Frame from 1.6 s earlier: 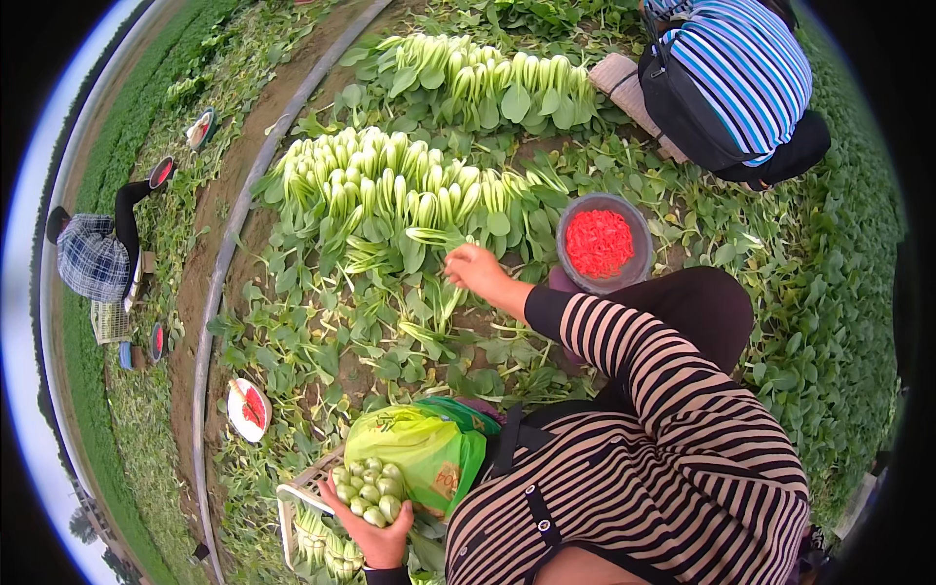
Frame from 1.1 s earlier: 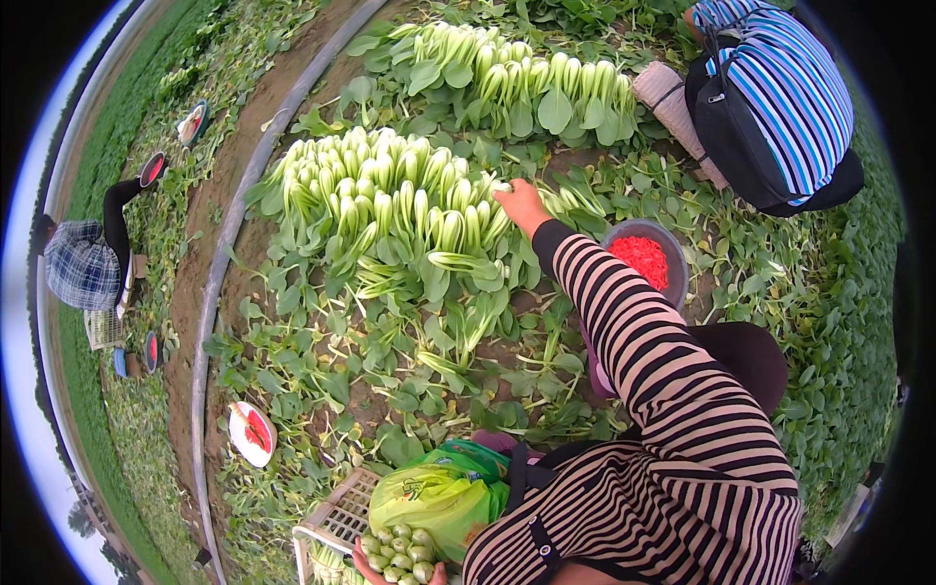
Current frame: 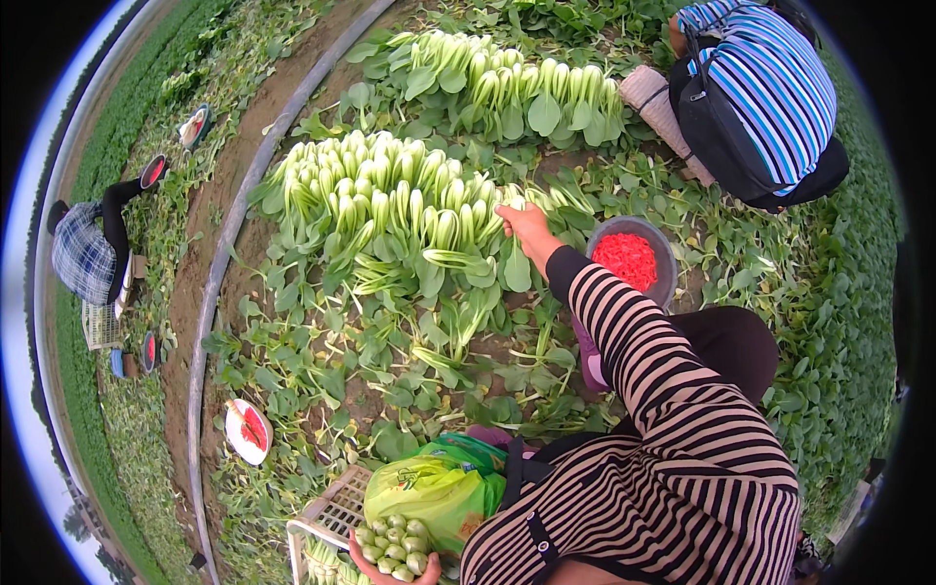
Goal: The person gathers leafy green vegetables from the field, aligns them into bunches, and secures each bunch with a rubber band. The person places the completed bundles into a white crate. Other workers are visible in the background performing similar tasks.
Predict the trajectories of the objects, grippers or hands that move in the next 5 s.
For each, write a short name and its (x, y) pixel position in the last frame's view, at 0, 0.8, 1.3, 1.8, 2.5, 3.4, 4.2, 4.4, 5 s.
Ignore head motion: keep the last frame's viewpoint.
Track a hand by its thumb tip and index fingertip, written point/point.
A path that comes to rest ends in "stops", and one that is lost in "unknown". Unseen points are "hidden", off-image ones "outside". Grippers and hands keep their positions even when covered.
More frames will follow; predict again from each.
bunch of bok choy: (393, 546) (393, 545) (389, 537) (390, 542) (395, 536) (403, 525) stops
left hand: (431, 555)/(349, 540) (433, 557)/(350, 542) (429, 547)/(347, 534) (432, 550)/(348, 533) (432, 547)/(352, 528) (434, 534)/(344, 509) (428, 528)/(345, 496) (425, 525)/(343, 492) (420, 522)/(340, 500)
right hand: (497, 204)/(505, 207) (472, 214)/(477, 204) (517, 220)/(502, 220) (515, 220)/(514, 219) (518, 204)/(524, 197) (443, 470)/(419, 448) (433, 440)/(422, 418) (441, 491)/(421, 469) (454, 517)/(447, 489)

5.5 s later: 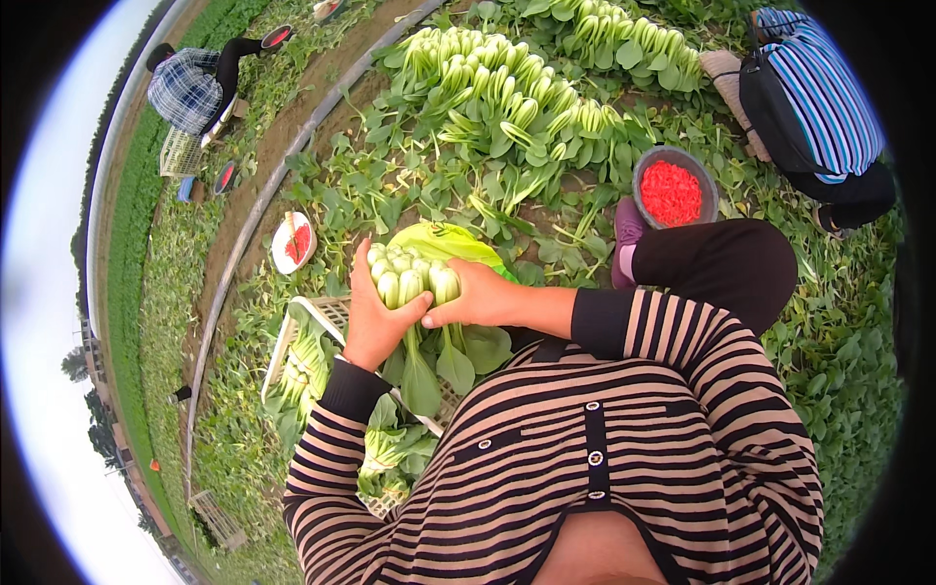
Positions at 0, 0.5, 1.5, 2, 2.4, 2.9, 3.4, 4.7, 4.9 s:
bunch of bok choy: (411, 290) (409, 290) (404, 295) (388, 299) (386, 287) (429, 277) (417, 281) (418, 279) (422, 273)
red rubber band: hidden hidden hidden hidden hidden hidden hidden (537, 154) (440, 204)
left hand: (425, 299)/(366, 243) (417, 301)/(364, 240) (426, 318)/(365, 245) (406, 336)/(363, 249) (401, 324)/(362, 248) (442, 311)/(401, 233) (427, 316)/(382, 243) (439, 310)/(389, 236) (441, 308)/(390, 233)
right hand: (430, 315)/(430, 279) (442, 317)/(442, 293) (440, 305)/(450, 286) (420, 323)/(408, 257) (421, 310)/(397, 242) (443, 242)/(420, 229) (444, 229)/(432, 213) (555, 146)/(550, 144) (449, 190)/(444, 190)

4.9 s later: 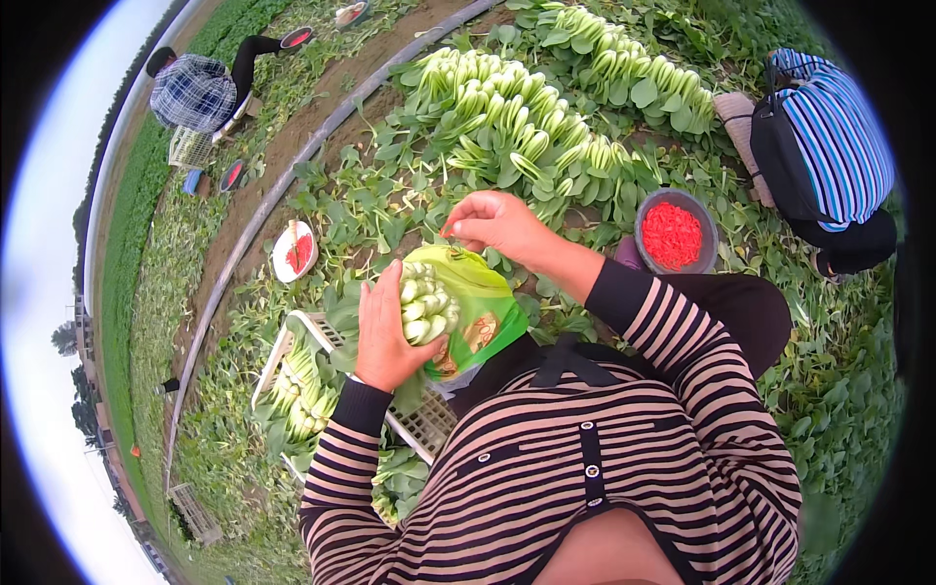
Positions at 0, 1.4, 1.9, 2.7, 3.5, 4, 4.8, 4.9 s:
bunch of bok choy: (423, 304) (431, 303) (433, 297) (431, 290) (431, 282) (432, 303) (430, 296) (432, 295)
red rubber band: (446, 238) (442, 303) (435, 318) (428, 322) (431, 305) (420, 282) (430, 312) (432, 312)
left hand: (438, 339)/(395, 263) (448, 324)/(415, 259) (442, 324)/(419, 258) (442, 325)/(409, 245) (448, 309)/(389, 243) (414, 292)/(407, 251) (446, 325)/(385, 254) (452, 333)/(381, 254)
right hand: (456, 225)/(451, 224) (467, 345)/(462, 332) (462, 324)/(450, 262) (444, 254)/(433, 239) (466, 258)/(456, 238) (423, 291)/(410, 247) (442, 319)/(432, 229) (456, 322)/(446, 232)

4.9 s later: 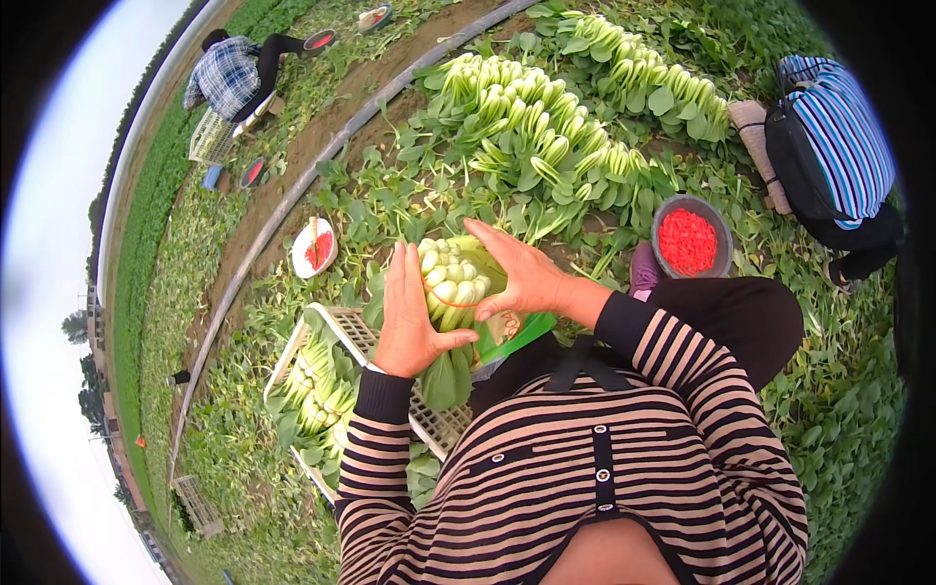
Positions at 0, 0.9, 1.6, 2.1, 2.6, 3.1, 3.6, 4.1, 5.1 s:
bunch of bok choy: (453, 287) (466, 289) (466, 305) (441, 327) (410, 314) (422, 299) (363, 394) (373, 508) (381, 499)
red rubber band: (453, 304) (439, 245) (443, 267) (413, 296) (403, 337) (445, 335) hidden hidden hidden
left hand: (472, 326)/(405, 245) (436, 282)/(455, 245) (440, 297)/(454, 262) (412, 321)/(419, 285) (436, 330)/(396, 288) (467, 332)/(366, 282) (414, 418)/(310, 383) (393, 519)/(350, 490) (376, 501)/(347, 478)
right hand: (476, 315)/(469, 226) (459, 262)/(478, 216) (460, 296)/(439, 229) (424, 300)/(408, 260) (403, 335)/(385, 248) (411, 222)/(377, 249) (329, 344)/(318, 336) (376, 359)/(372, 360) (440, 294)/(436, 298)

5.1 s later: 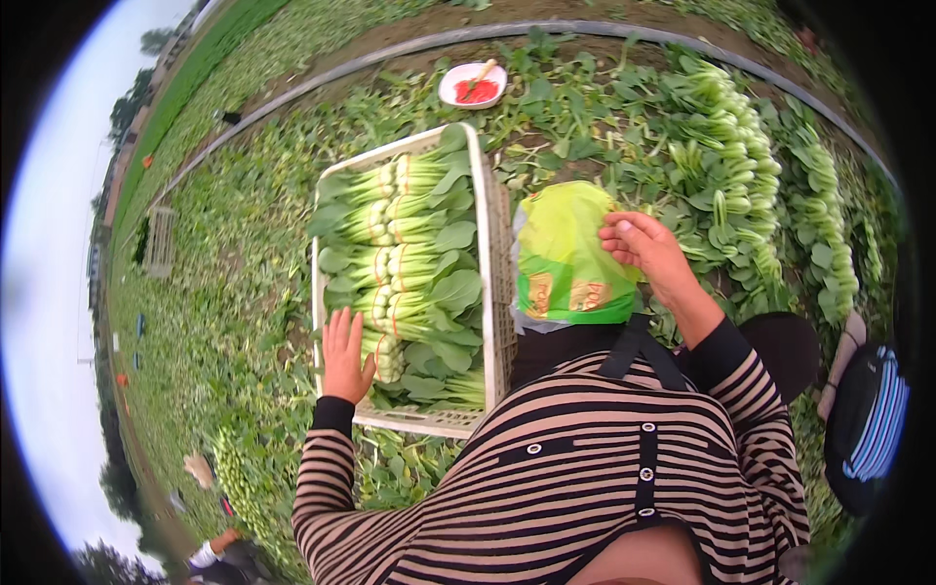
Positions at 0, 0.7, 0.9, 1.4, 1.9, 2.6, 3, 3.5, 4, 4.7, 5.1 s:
bunch of bok choy: hidden hidden hidden (716, 212) (742, 253) (713, 207) (713, 190) (708, 184) (704, 171) (721, 204) (698, 175)
left hand: (368, 354)/(361, 312) (730, 158)/(735, 128) (710, 155)/(710, 134) (722, 173)/(724, 149) (739, 187)/(746, 164) (722, 219)/(729, 200) (727, 205)/(724, 185) (726, 202)/(721, 184) (727, 177)/(720, 161) (735, 181)/(737, 175) (698, 138)/(703, 136)
right hand: (619, 223)/(605, 221) (686, 272)/(680, 270) (713, 250)/(710, 248) (728, 211)/(730, 221) (746, 255)/(758, 257) (733, 215)/(722, 213) (750, 201)/(747, 202) (729, 153)/(739, 159) (762, 210)/(767, 206) (735, 193)/(742, 182) (727, 221)/(723, 213)

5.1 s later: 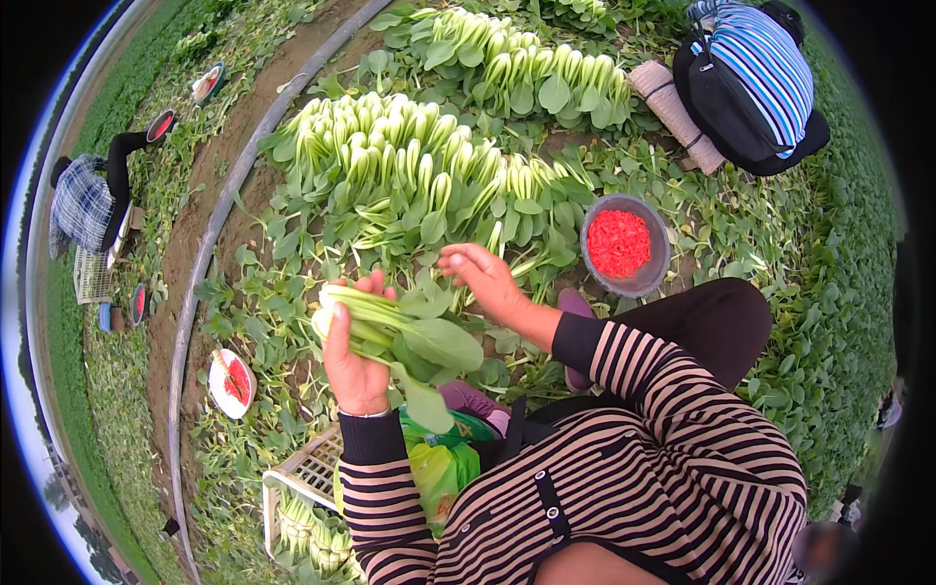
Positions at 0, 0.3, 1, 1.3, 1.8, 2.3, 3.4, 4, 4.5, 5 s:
bunch of bok choy: (383, 326) (342, 334) (309, 355) (317, 354) (355, 334) (392, 327) (377, 310) (395, 321) (397, 318) (400, 315)
left hand: (340, 306)/(343, 277) (292, 325)/(289, 294) (250, 353)/(244, 322) (260, 349)/(256, 317) (298, 313)/(308, 282) (342, 292)/(353, 261) (333, 292)/(324, 264) (382, 294)/(364, 263) (384, 299)/(360, 268) (397, 297)/(374, 263)
right hand: (459, 258)/(448, 249) (491, 239)/(491, 236) (481, 313)/(477, 309) (499, 304)/(495, 298) (458, 265)/(451, 253) (390, 324)/(378, 291) (505, 235)/(511, 222) (401, 310)/(386, 282) (503, 177)/(506, 173) (511, 189)/(515, 170)

